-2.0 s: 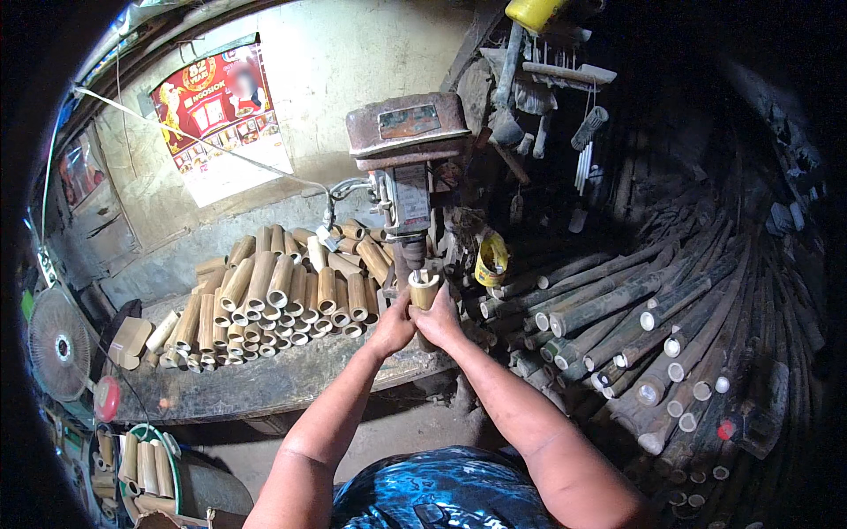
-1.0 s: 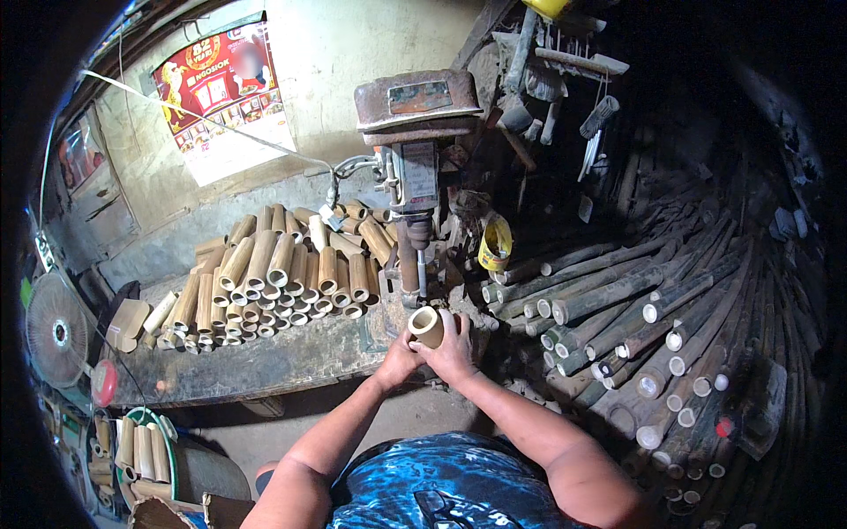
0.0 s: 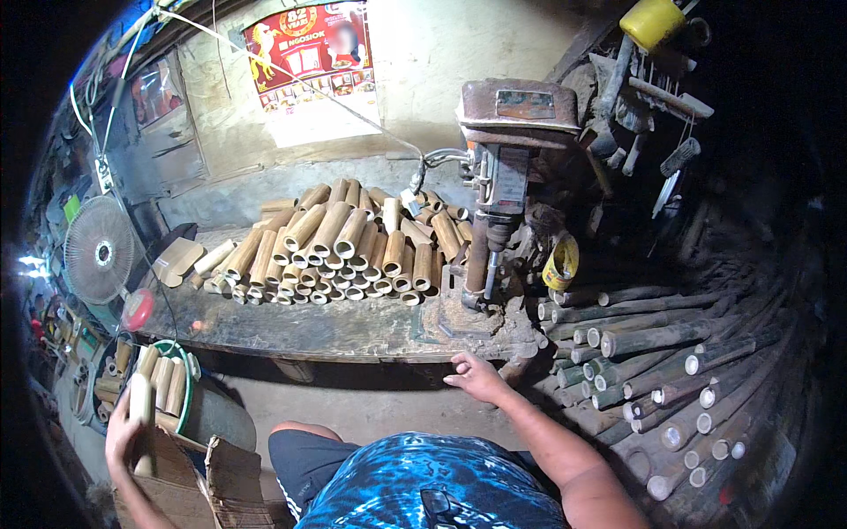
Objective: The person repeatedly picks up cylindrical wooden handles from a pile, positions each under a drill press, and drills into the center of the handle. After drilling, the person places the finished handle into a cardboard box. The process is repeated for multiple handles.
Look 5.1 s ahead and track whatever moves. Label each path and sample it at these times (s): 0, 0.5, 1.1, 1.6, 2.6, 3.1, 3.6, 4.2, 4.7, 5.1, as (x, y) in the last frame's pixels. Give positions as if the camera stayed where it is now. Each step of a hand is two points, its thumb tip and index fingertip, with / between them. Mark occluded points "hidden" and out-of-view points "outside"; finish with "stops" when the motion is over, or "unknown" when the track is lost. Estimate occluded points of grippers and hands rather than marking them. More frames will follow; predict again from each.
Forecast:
short bamboo tube: (393, 253) (393, 253) (392, 246) (473, 322) (486, 299) (483, 278) (493, 277) (491, 287) (482, 274) (496, 281)
left hand: (145, 422)/(138, 386) (267, 349)/(258, 326) (393, 257)/(391, 253) (474, 311)/(463, 311) (496, 303)/(489, 271) (492, 282)/(482, 250) (499, 274)/(493, 249) (501, 291)/(491, 258) (488, 281)/(485, 254) (502, 274)/(503, 259)
right hand: (444, 382)/(453, 361) (455, 388)/(464, 370) (495, 394)/(506, 381) (468, 341)/(483, 311) (485, 305)/(501, 280) (482, 290)/(496, 266) (489, 281)/(505, 266) (490, 300)/(510, 267) (482, 287)/(500, 265) (490, 279)/(516, 259)

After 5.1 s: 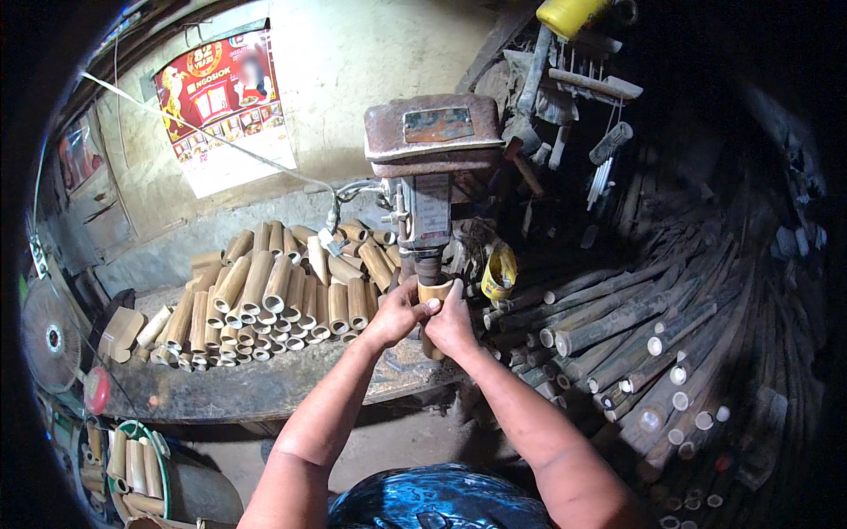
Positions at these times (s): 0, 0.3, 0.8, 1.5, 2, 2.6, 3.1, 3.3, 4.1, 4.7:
short bamboo tube: (433, 312) (432, 318) (418, 309) (433, 315) (420, 314) (433, 319) (419, 325) (417, 314) (432, 321) (417, 314)
left hand: (437, 303)/(436, 285) (437, 314)/(436, 294) (419, 311)/(419, 285) (434, 317)/(434, 290) (423, 320)/(420, 289) (436, 322)/(435, 295) (419, 332)/(417, 304) (416, 322)/(415, 294) (431, 321)/(430, 297) (415, 315)/(414, 292)
right hand: (427, 309)/(450, 283) (431, 319)/(448, 292) (414, 318)/(435, 287) (427, 320)/(453, 289) (416, 329)/(437, 298) (428, 328)/(452, 298) (416, 335)/(435, 307) (412, 327)/(436, 296) (426, 326)/(447, 304) (414, 326)/(433, 299)

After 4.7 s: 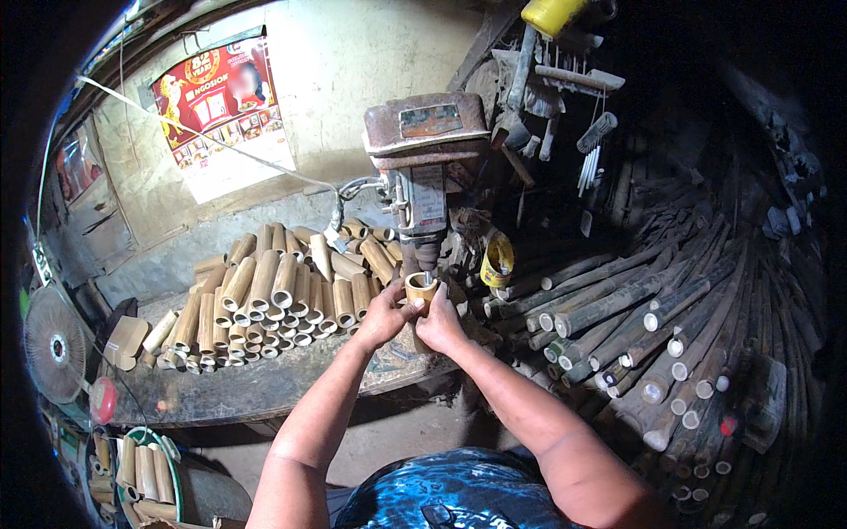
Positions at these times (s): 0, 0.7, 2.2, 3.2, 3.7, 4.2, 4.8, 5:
short bamboo tube: (421, 302) (433, 312) (432, 304) (440, 355) (430, 305) (425, 294) (429, 309) (420, 294)
left hand: (419, 302)/(416, 281) (432, 314)/(430, 286) (435, 306)/(433, 283) (442, 357)/(417, 334) (442, 300)/(427, 276) (432, 292)/(418, 266) (436, 310)/(424, 281) (426, 298)/(418, 271)
right hand: (419, 313)/(435, 287) (426, 319)/(444, 292) (427, 312)/(448, 281) (429, 356)/(434, 340) (432, 303)/(437, 274) (428, 298)/(434, 286) (433, 316)/(441, 289) (422, 305)/(430, 283)

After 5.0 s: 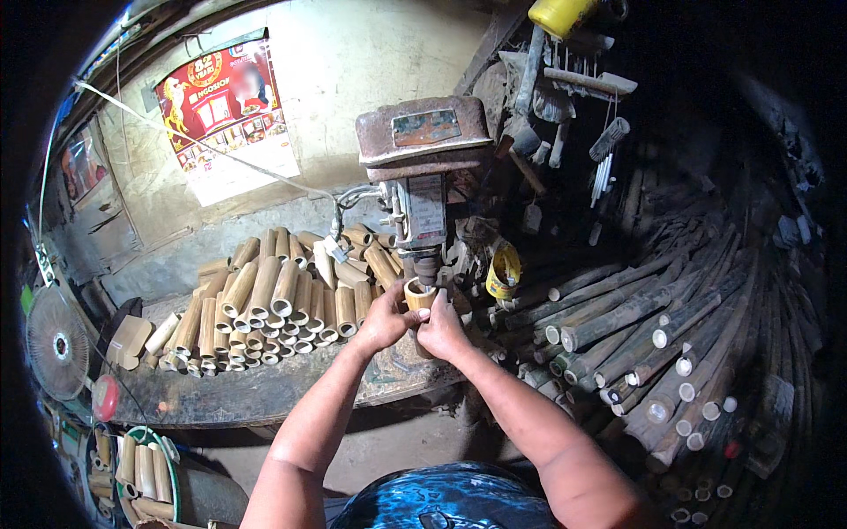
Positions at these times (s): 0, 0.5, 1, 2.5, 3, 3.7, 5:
short bamboo tube: (421, 307) (436, 324) (419, 309) (428, 310) (431, 325) (430, 311) (420, 301)
left hand: (427, 311)/(419, 282) (440, 327)/(434, 299) (424, 311)/(419, 287) (427, 310)/(424, 289) (429, 325)/(425, 302) (432, 311)/(430, 288) (425, 304)/(422, 284)
right hand: (423, 318)/(432, 295) (437, 332)/(453, 301) (417, 321)/(432, 295) (425, 316)/(439, 295) (427, 332)/(443, 298) (422, 317)/(441, 294) (418, 313)/(439, 285)

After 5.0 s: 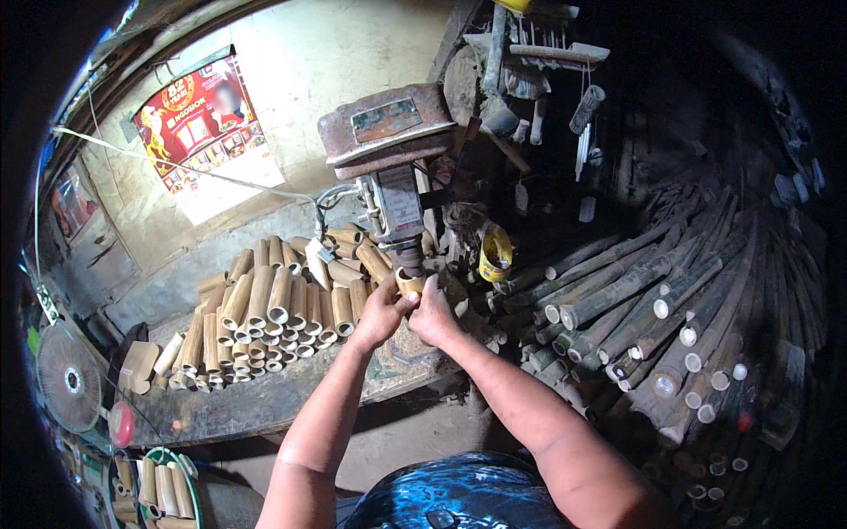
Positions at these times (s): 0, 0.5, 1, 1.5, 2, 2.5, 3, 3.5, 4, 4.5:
short bamboo tube: (412, 294) (418, 323) (492, 343) (493, 359) (234, 434) hidden hidden hidden hidden hidden
short bamboo tube: (359, 302) (359, 302) (359, 302) (359, 302) (359, 302) (359, 302) (359, 302) (360, 300) (421, 357) (426, 310)
left hand: (417, 296)/(412, 276) (421, 329)/(418, 312) (422, 430)/(418, 414) (441, 429)/(425, 390) (255, 467)/(224, 435) outside (334, 316)/(329, 319) (356, 314)/(353, 313) (415, 348)/(407, 347) (428, 325)/(420, 286)
right hand: (411, 305)/(429, 276) (410, 333)/(436, 300) (487, 350)/(488, 321) (488, 381)/(484, 346) (457, 410)/(454, 378) (457, 422)/(458, 405) (487, 414)/(491, 401) (489, 416)/(491, 401) (418, 375)/(426, 341) (416, 319)/(424, 293)

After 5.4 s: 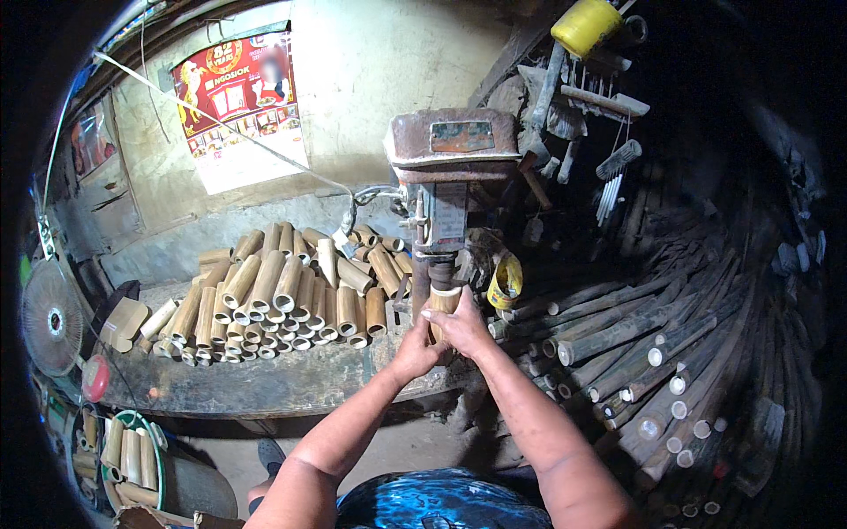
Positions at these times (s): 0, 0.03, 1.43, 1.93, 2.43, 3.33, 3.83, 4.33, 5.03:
short bamboo tube: (442, 315) (442, 315) (439, 316) (429, 313) (438, 318) (437, 313) (427, 323) stops
left hand: (450, 342)/(433, 311) (450, 342)/(433, 312) (440, 349)/(430, 317) (430, 347)/(424, 318) (438, 351)/(430, 324) (436, 339)/(429, 307) (430, 349)/(414, 312) (431, 342)/(424, 305) (426, 342)/(417, 307)
right hand: (425, 312)/(445, 287) (425, 312)/(445, 287) (420, 319)/(446, 291) (413, 320)/(437, 295) (421, 324)/(448, 296) (416, 316)/(446, 291) (413, 331)/(439, 303) stops

